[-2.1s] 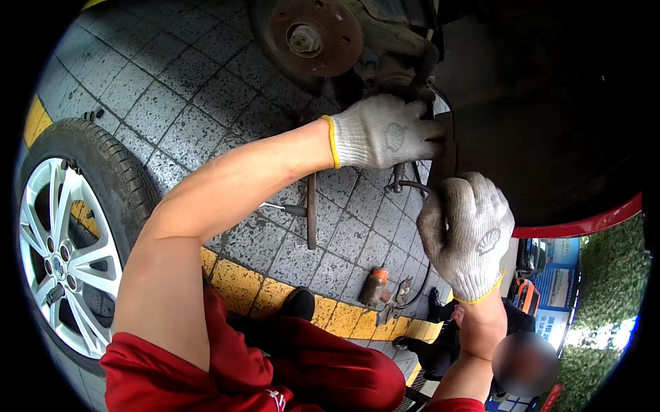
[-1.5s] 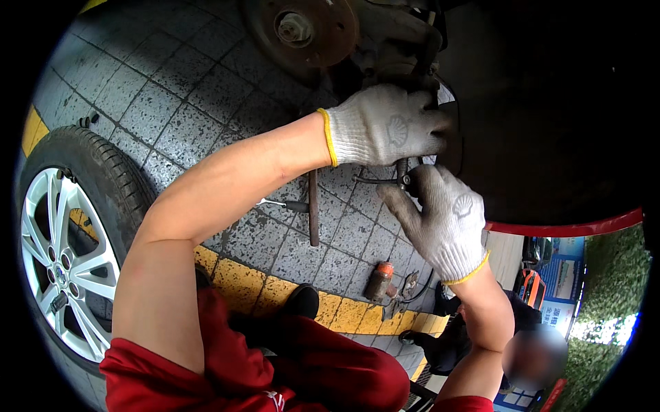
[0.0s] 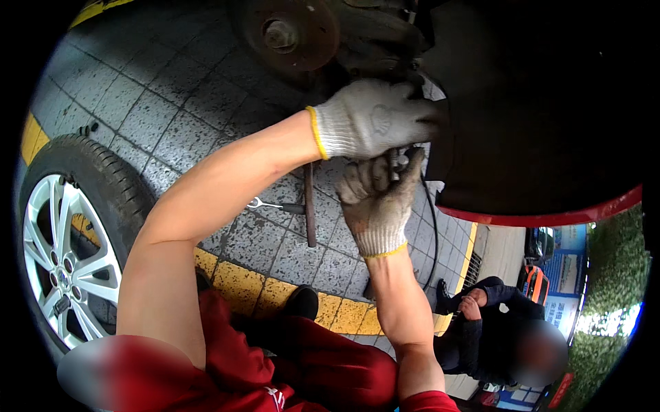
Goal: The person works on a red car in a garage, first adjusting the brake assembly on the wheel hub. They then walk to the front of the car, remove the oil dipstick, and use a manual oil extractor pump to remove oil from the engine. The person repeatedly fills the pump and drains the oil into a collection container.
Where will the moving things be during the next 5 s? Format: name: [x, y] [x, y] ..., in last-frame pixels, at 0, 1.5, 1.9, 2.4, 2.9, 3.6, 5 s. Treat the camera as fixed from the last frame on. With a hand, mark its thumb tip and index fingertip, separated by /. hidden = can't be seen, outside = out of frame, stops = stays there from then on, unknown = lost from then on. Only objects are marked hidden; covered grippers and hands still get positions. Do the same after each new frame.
right hand: [423, 149]/[391, 177] [384, 194]/[421, 170] [408, 178]/[371, 195] [385, 172]/[392, 171] [420, 166]/[435, 172] [384, 168]/[391, 171] [394, 154]/[418, 152]

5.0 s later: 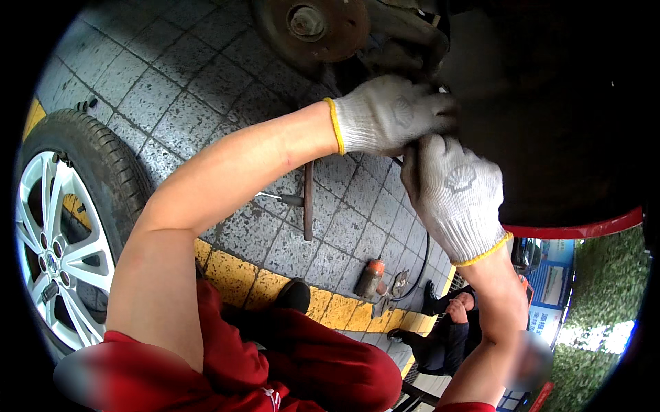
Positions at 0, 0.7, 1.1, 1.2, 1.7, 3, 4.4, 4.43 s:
rusty metal brake caliper: [415, 78] [417, 82] [416, 84] [417, 83] [421, 80] [417, 82] [421, 86] [425, 87]
left hand: [428, 133]/[449, 125] [418, 138]/[446, 127] [418, 140]/[440, 133] [422, 138]/[443, 132] [428, 134]/[446, 128] [408, 139]/[443, 119] [406, 116]/[426, 102] [408, 119]/[429, 105]
right hand: [408, 153]/[431, 153] [464, 150]/[471, 141] [396, 187]/[433, 177] [391, 183]/[422, 190] [428, 158]/[395, 149] [438, 161]/[450, 145] [394, 149]/[419, 164] [395, 151]/[419, 165]

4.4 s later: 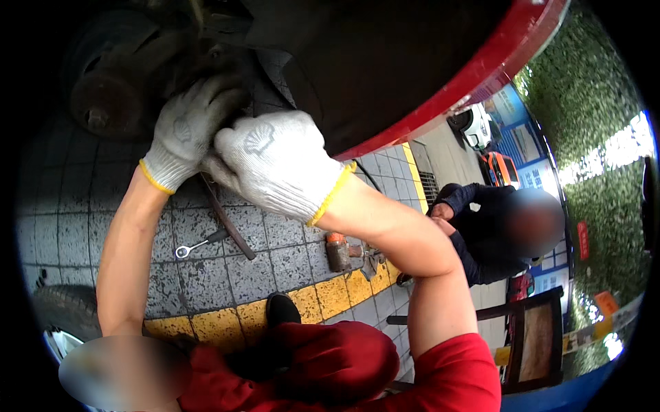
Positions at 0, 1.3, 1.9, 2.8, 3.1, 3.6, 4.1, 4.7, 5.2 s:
metal T-handle brake piston compressor tool: hidden hidden hidden [240, 138] [242, 140] [233, 157] [226, 157] [238, 151] [239, 149]
left hand: [226, 118]/[235, 92] [224, 117]/[234, 89] [220, 130]/[223, 103] [249, 119]/[254, 87] [246, 117]/[259, 89] [252, 120]/[262, 92] [250, 127]/[251, 90] [250, 125]/[253, 83] [248, 122]/[252, 80]
right hand: [211, 161]/[242, 154] [229, 173]/[235, 155] [215, 112]/[237, 107] [252, 140]/[230, 158] [251, 142]/[231, 156] [232, 143]/[256, 136] [224, 122]/[252, 112] [245, 170]/[250, 137] [252, 172]/[244, 132]

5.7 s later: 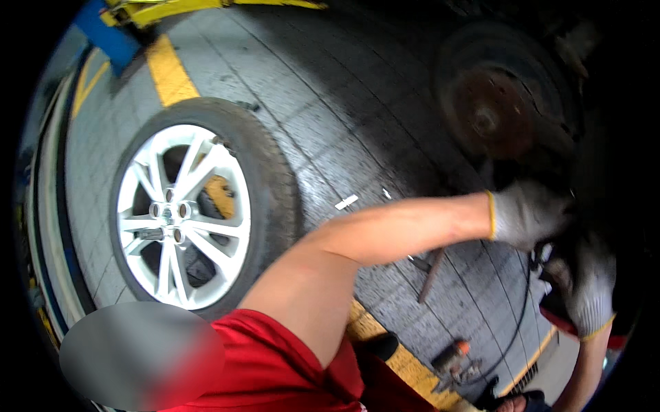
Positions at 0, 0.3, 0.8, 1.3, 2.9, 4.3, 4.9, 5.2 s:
metal T-handle brake piston compressor tool: [540, 255] [532, 246] [536, 247] [520, 241] [484, 190] [504, 183] [494, 177] [496, 177]
rusty metal brake caliper: [547, 191] [540, 181] [540, 183] [550, 204] [516, 167] [522, 170] [510, 160] [501, 153]
left hand: [540, 237]/[566, 215] [543, 233]/[566, 219] [543, 231]/[563, 215] [538, 233]/[559, 216] [492, 195]/[497, 173] [504, 194]/[500, 180] [497, 198]/[489, 180] [502, 194]/[494, 174]
right hand: [547, 266]/[568, 237] [524, 272]/[542, 254] [520, 261]/[538, 253] [568, 237]/[555, 213] [538, 168]/[550, 156] [543, 180]/[538, 162] [537, 173]/[522, 154] [529, 173]/[512, 155]

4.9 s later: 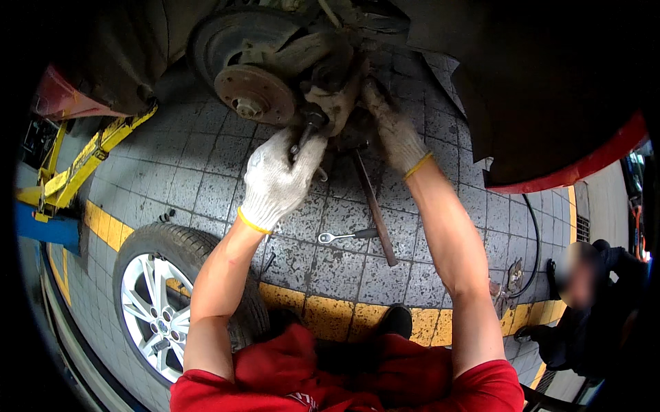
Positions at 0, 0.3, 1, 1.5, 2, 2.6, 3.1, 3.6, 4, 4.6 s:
metal T-handle brake piston compressor tool: [306, 134] [308, 132] [312, 125] hidden hidden [316, 175] hidden hidden hidden hidden
rusty metal brake caliper: [338, 98] [345, 97] [342, 97] [351, 70] [346, 66] [334, 78] [305, 80] hidden hidden hidden
left hand: [321, 148]/[310, 138] [321, 141]/[309, 130] [313, 135]/[291, 113] [357, 82]/[333, 69] [372, 85]/[339, 73] [359, 85]/[325, 81] [373, 89]/[347, 75] [415, 62]/[417, 56] [420, 60]/[419, 40] [426, 64]/[422, 50]
right hand: [363, 84]/[356, 79] [367, 90]/[356, 87] [376, 68]/[385, 56] [390, 41]/[385, 38] [392, 44]/[390, 40] [382, 51]/[379, 45] [372, 148]/[369, 133] [199, 261]/[200, 249] [163, 266]/[159, 257] [163, 264]/[153, 257]

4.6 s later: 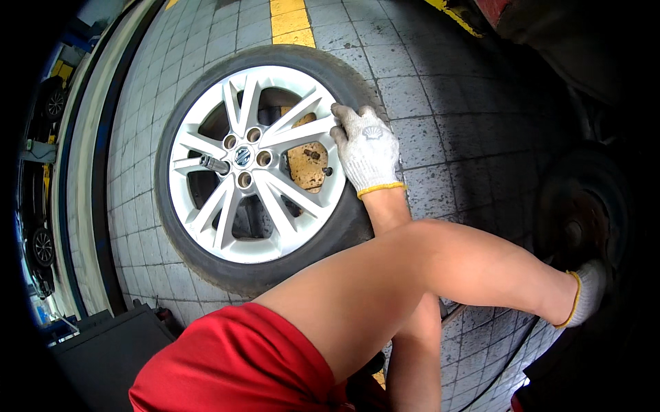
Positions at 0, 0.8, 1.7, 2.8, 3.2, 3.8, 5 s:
left hand: [581, 313]/[589, 302] [571, 306]/[595, 268] outside unknown
right hand: [336, 129]/[336, 109] [427, 345]/[434, 335] outside [85, 345]/[92, 333] [67, 278]/[72, 269] [84, 295]/[93, 274] [50, 275]/[56, 275]

